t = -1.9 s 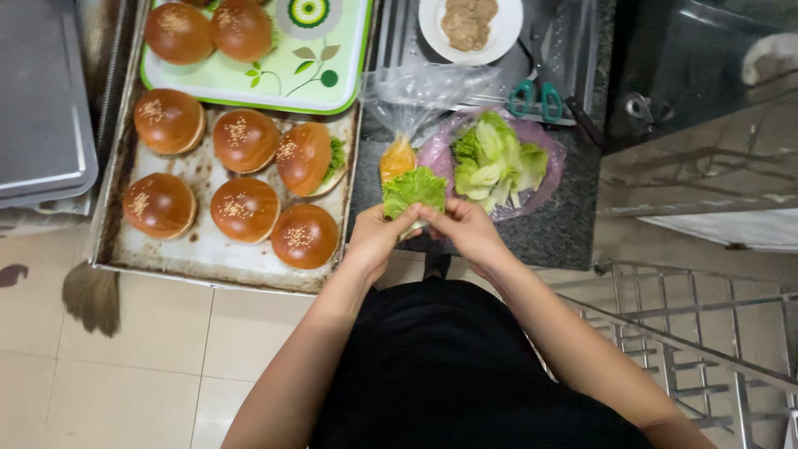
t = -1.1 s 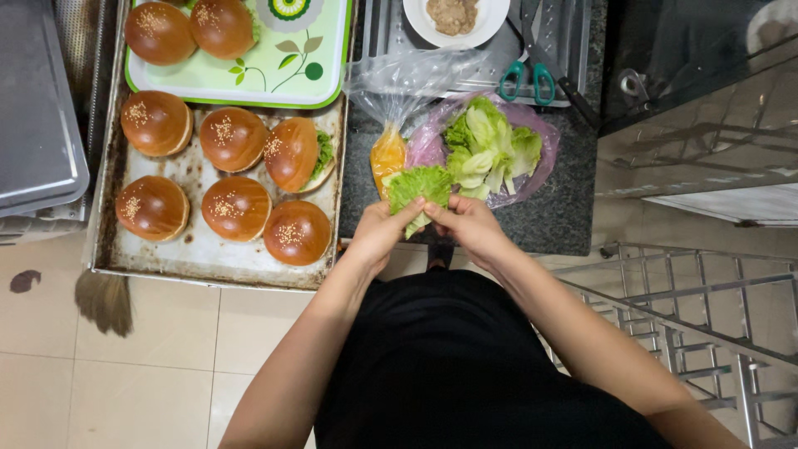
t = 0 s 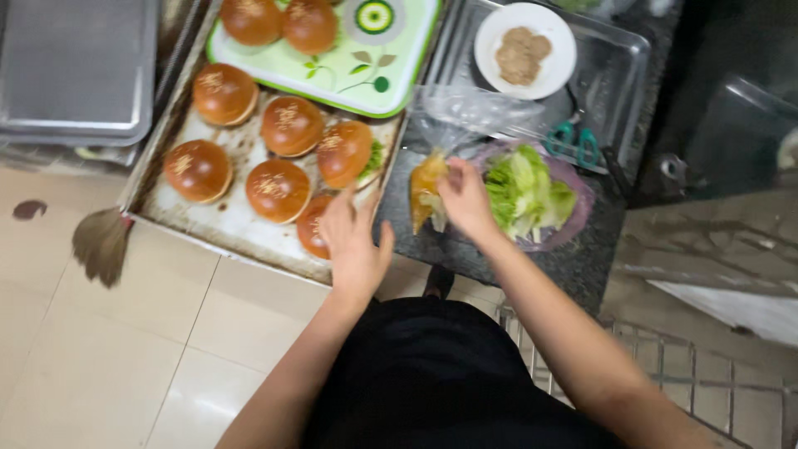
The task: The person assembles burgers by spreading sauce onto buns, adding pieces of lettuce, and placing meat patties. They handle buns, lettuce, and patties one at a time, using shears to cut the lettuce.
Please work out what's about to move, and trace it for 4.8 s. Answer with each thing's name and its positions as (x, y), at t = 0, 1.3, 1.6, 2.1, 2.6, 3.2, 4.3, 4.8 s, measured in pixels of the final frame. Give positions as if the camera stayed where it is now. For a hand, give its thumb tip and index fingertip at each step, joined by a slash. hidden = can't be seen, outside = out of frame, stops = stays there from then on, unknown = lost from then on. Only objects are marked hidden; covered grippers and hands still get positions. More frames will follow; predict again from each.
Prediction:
sesame burger bun: (319, 226) (424, 201) (427, 198) (423, 203) (404, 193) (357, 214) (409, 216) (416, 215)
piping bag of yellow sauce: (431, 175) (552, 201) (505, 240) (533, 209) (501, 218) (440, 173) (431, 152) (431, 152)
green lettuce leaf: (509, 182) (509, 182) (509, 182) (509, 182) (509, 182) (509, 182) (496, 209) (525, 212)
left hand: (386, 225)/(374, 190) (411, 244)/(398, 162) (407, 240)/(404, 152) (392, 246)/(396, 153) (373, 233)/(372, 142) (325, 250)/(320, 167) (392, 243)/(393, 168) (399, 245)/(398, 171)
right hand: (440, 177)/(448, 161) (669, 140)/(605, 204) (615, 156)/(557, 222) (655, 128)/(578, 202) (622, 115)/(572, 205) (463, 137)/(457, 141) (501, 196)/(508, 215) (529, 204)/(557, 208)

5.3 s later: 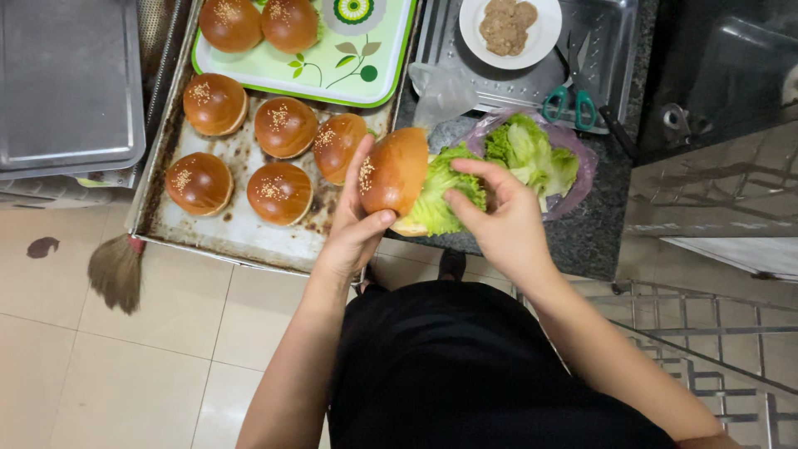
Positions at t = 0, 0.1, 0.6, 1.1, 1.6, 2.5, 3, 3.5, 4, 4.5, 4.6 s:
sesame burger bun: (397, 178) (386, 180) (371, 187) (390, 188) (447, 149) (488, 68) (448, 74) (380, 138) (317, 220) (321, 220) (324, 223)
green lettuce leaf: (445, 191) (435, 193) (413, 205) (426, 212) (481, 171) (511, 99) (480, 113) (430, 161) (363, 223) (363, 229) (368, 229)
small meat patty: hidden hidden hidden hidden hidden (526, 30) (500, 67) hidden hidden hidden hidden
left hand: (397, 218)/(370, 138) (385, 218)/(359, 139) (369, 230)/(344, 144) (382, 233)/(359, 150) (429, 186)/(436, 141) (468, 119)/(466, 88) (441, 128)/(437, 87) (379, 188)/(371, 125) (303, 209)/(307, 188) (311, 211)/(296, 205) (304, 214)/(286, 205)
right hand: (451, 197)/(456, 167) (438, 197)/(441, 168) (411, 216)/(412, 188) (407, 248)/(417, 167) (455, 203)/(480, 129) (515, 45)/(533, 37) (517, 56)/(520, 70) (427, 130)/(437, 91) (409, 153)/(407, 141) (416, 171)/(416, 161) (428, 175)/(427, 165)

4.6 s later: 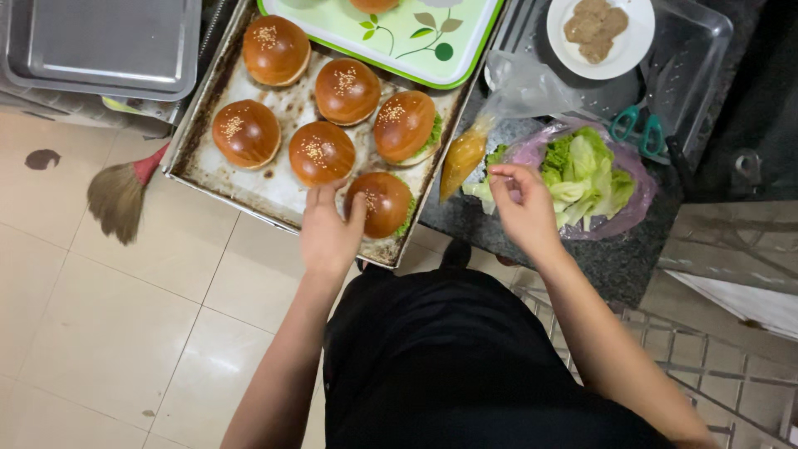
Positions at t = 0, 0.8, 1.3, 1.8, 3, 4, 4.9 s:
sesame burger bun: (322, 153) (331, 155) (410, 156) (486, 192) (484, 190) (458, 185) (485, 199)
piping bag of yellow sauce: (468, 148) (473, 161) (663, 192) (650, 207) (641, 219) (512, 150) (502, 140)
left hand: (360, 196)/(342, 182) (357, 173)/(293, 135) (410, 168)/(383, 130) (499, 205)/(467, 159) (468, 188)/(455, 141) (445, 187)/(426, 140) (471, 196)/(454, 154)
right hand: (492, 182)/(491, 171) (483, 133)/(493, 134) (730, 154)/(708, 158) (722, 165)/(681, 203) (724, 171)/(641, 228) (513, 124)/(505, 126) (532, 211)/(534, 198)

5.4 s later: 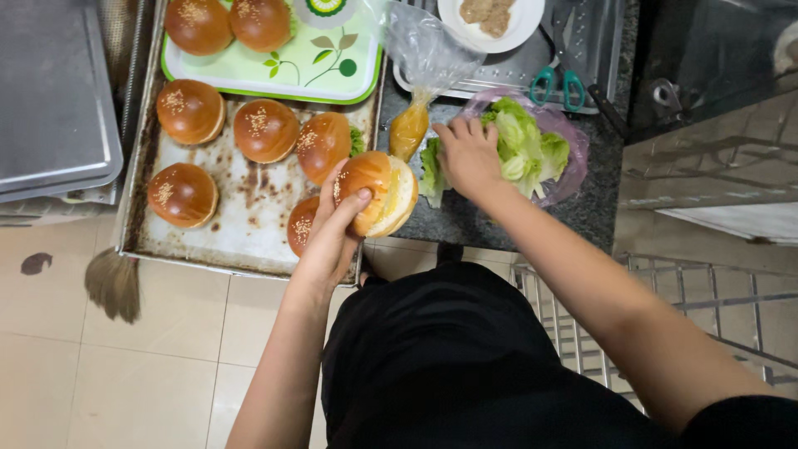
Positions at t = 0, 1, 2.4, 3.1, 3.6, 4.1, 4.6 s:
sesame burger bun: (375, 195) (252, 206) (230, 215) stops
lettuce leaf with pale stem: (434, 170) (465, 142) (381, 182) (382, 181) (380, 192) (371, 186) (364, 184)
left hand: (364, 196)/(348, 160) (285, 210)/(220, 192) (390, 181)/(388, 166) (390, 194)/(402, 184) (405, 209)/(407, 199) (383, 191)/(388, 182) (369, 183)/(381, 183)
right hand: (442, 156)/(441, 129) (481, 132)/(485, 125) (419, 216)/(411, 213) (397, 186)/(406, 171) (388, 189)/(407, 177) (400, 183)/(409, 169) (396, 218)/(382, 191)

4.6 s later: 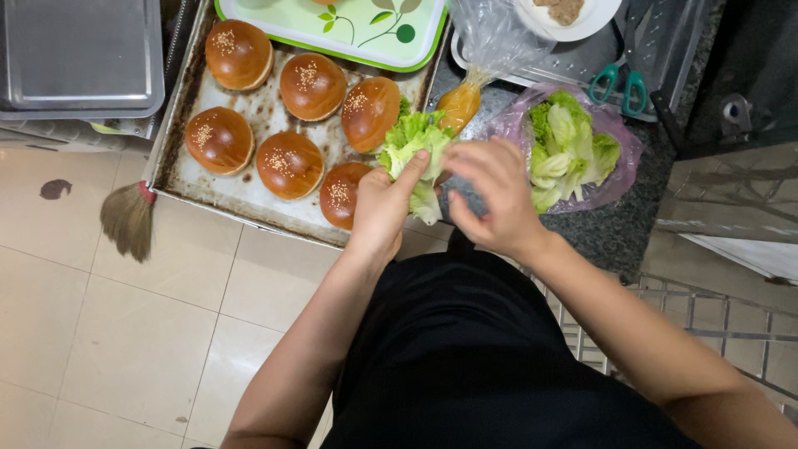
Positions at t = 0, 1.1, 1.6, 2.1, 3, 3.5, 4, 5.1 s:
lettuce leaf with pale stem: (416, 156) (431, 156) (429, 154) (429, 149) (423, 161) (418, 153) (422, 141) (430, 146)
left hand: (423, 155)/(432, 158) (451, 188)/(447, 161) (443, 180)/(440, 159) (431, 168)/(435, 155) (426, 164)/(432, 153) (415, 163)/(422, 154) (432, 166)/(438, 150) (413, 174)/(416, 147)
right hand: (446, 195)/(441, 165) (451, 180)/(472, 172) (440, 170)/(459, 164) (449, 159)/(469, 140) (455, 185)/(439, 171) (431, 192)/(434, 178) (443, 150)/(450, 150) (449, 149)/(439, 170)

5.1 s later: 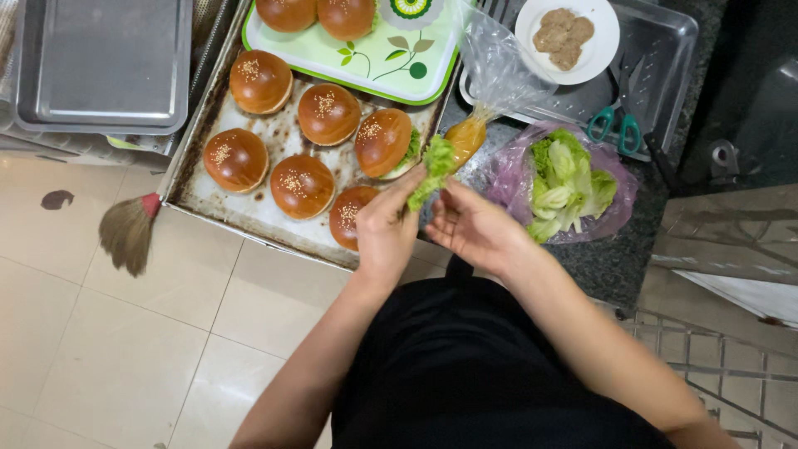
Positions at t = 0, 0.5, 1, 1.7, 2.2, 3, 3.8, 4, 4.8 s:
sesame burger bun: (302, 186) (302, 186) (301, 165) (380, 166) (391, 176) (388, 182) (468, 139) (496, 104) (511, 66)
lettuce leaf with pale stem: (433, 172) (437, 193) (443, 187) (457, 172) (431, 170) (432, 167) (496, 157) (520, 124) (524, 84)
left hand: (416, 198)/(420, 173) (406, 233)/(426, 207) (331, 180)/(261, 151) (386, 185)/(356, 153) (403, 212)/(370, 151) (400, 207)/(371, 158) (465, 157)/(442, 123) (491, 117)/(467, 93) (501, 77)/(475, 74)
right hand: (450, 175)/(440, 196) (441, 189)/(434, 187) (445, 187)/(439, 182) (462, 170)/(456, 147) (439, 172)/(437, 161) (422, 210)/(409, 146) (476, 196)/(495, 124) (553, 125)/(557, 94) (560, 41)/(577, 32)

